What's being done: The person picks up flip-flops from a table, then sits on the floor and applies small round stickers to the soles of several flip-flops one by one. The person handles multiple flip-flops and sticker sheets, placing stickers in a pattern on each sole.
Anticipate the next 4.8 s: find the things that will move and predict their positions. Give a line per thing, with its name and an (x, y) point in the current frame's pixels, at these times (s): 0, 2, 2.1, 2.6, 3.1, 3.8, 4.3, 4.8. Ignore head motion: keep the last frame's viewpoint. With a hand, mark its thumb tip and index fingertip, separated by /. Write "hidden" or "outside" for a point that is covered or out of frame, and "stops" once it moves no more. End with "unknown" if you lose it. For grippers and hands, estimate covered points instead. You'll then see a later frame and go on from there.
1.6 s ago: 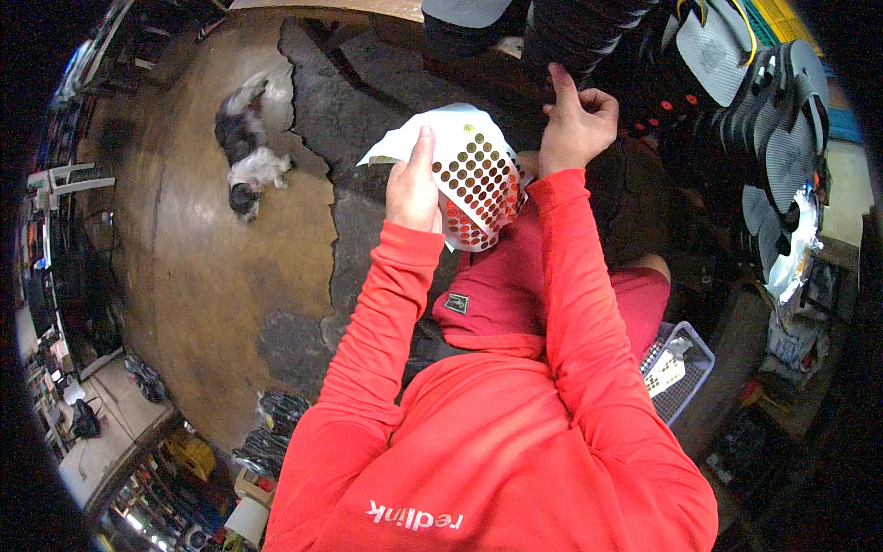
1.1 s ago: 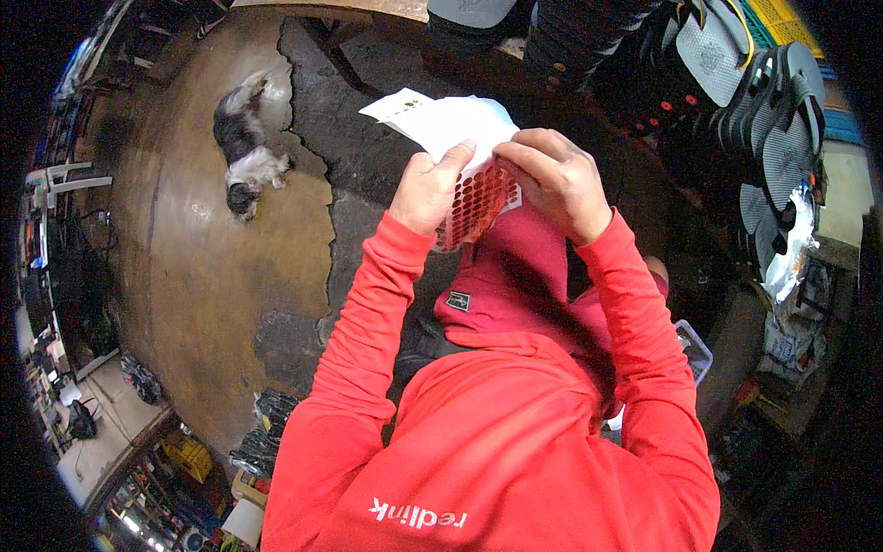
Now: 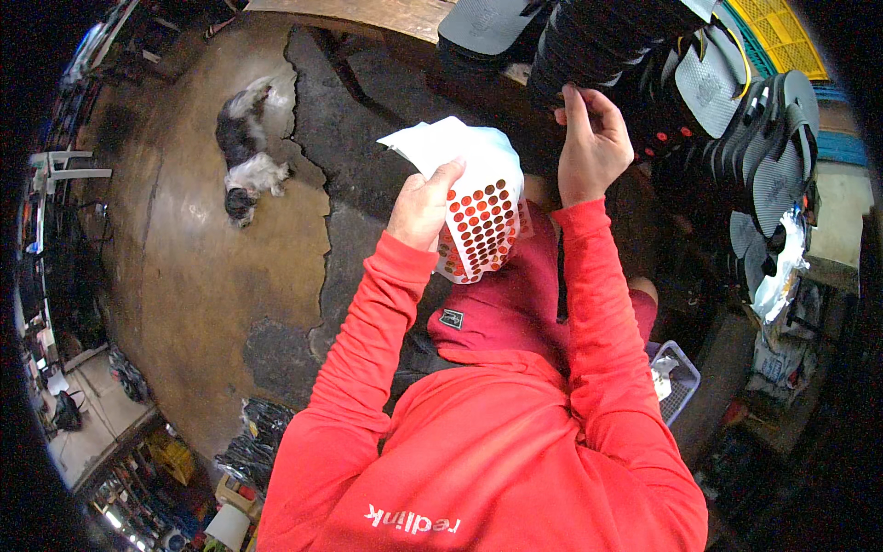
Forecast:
left hand: (460, 163)/(471, 159) (442, 144)/(471, 145) (439, 142)/(470, 142) (475, 159)/(496, 163) (479, 168)/(491, 188) (479, 173)/(489, 189) (458, 166)/(480, 175) (453, 157)/(477, 154)
right hand: (566, 93)/(577, 96) (580, 73)/(597, 100) (569, 85)/(581, 107) (516, 196)/(510, 175) (532, 178)/(534, 165) (584, 57)/(601, 64) (527, 171)/(521, 143) (521, 184)/(519, 171)

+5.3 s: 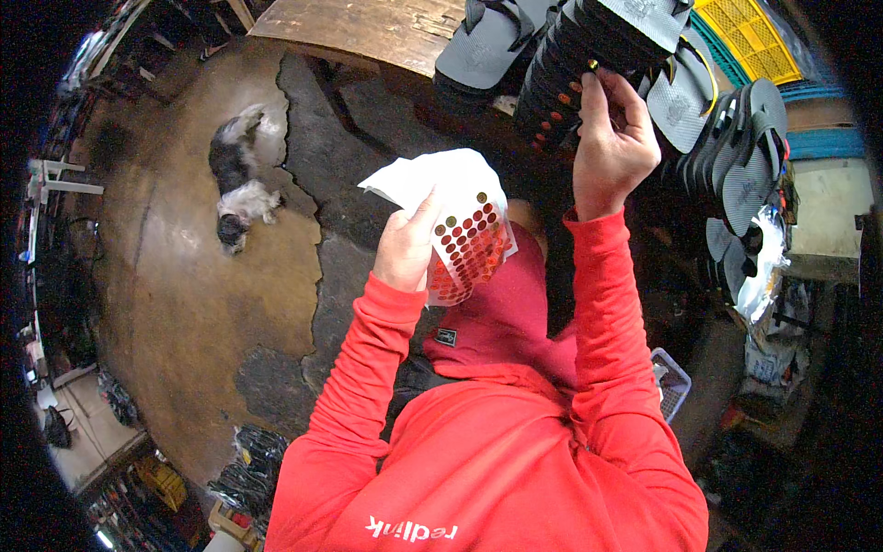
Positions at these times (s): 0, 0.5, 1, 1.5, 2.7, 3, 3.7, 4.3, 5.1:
bunch of white sheets with shiny red round stickers: (458, 218) (460, 219) (463, 205) (473, 211) (466, 248) (488, 238) (511, 253) (516, 267) (534, 267)
pile of partly used gold sticker sheets: (650, 390) (650, 390) (650, 390) (650, 390) (650, 390) (650, 390) (650, 390) (617, 413) (632, 412)
left hand: (434, 189)/(455, 186) (438, 204)/(458, 198) (448, 203)/(467, 196) (437, 194)/(458, 184) (446, 230)/(449, 221) (467, 221)/(470, 209) (515, 215)/(515, 212) (530, 230)/(530, 221) (547, 222)/(541, 224)
right hand: (591, 81)/(599, 78) (603, 70)/(621, 86) (516, 229)/(503, 209) (572, 144)/(575, 138) (594, 96)/(592, 107) (542, 277)/(541, 274) (674, 424)/(674, 422) (624, 432)/(625, 435) (612, 441)/(637, 429)

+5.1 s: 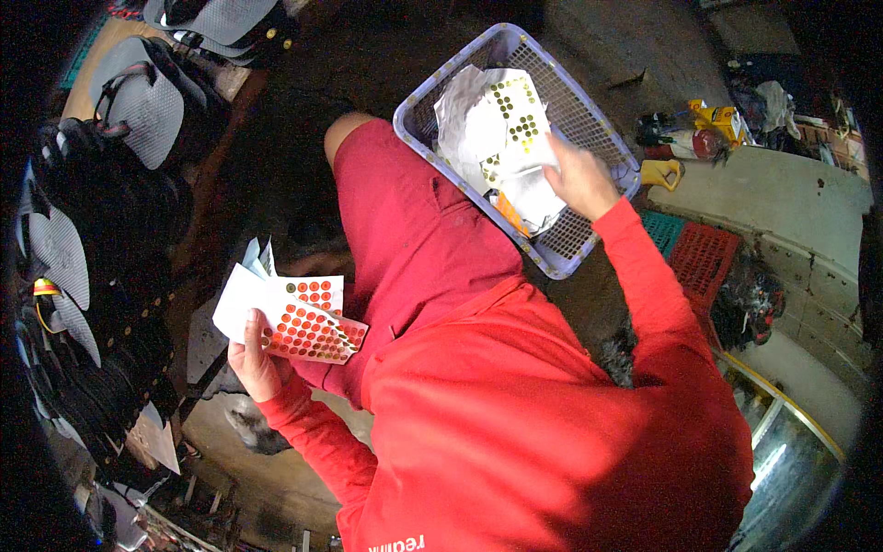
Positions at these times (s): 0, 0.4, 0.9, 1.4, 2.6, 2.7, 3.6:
bunch of white sheets with shiny red round stickers: (287, 313) (279, 311) (284, 310) (284, 308) (316, 279) (328, 267) (269, 335)
full sheet of gold round stickers: hidden hidden hidden (519, 134) (515, 169) (444, 220) hidden
pile of partly used gold sticker sheets: (508, 145) (506, 150) (526, 143) (469, 108) (460, 97) stops
left hand: (249, 315)/(253, 312) (250, 319)/(255, 318) (249, 314)/(252, 313) (252, 313)/(257, 314) (290, 281)/(240, 256) (314, 273)/(291, 242) (264, 334)/(280, 320)
right hand: (544, 170)/(542, 132) (490, 135)/(494, 112) (549, 111)/(550, 106) (499, 178)/(520, 156) (556, 160)/(549, 138) (498, 209)/(491, 183) (283, 311)/(264, 320)

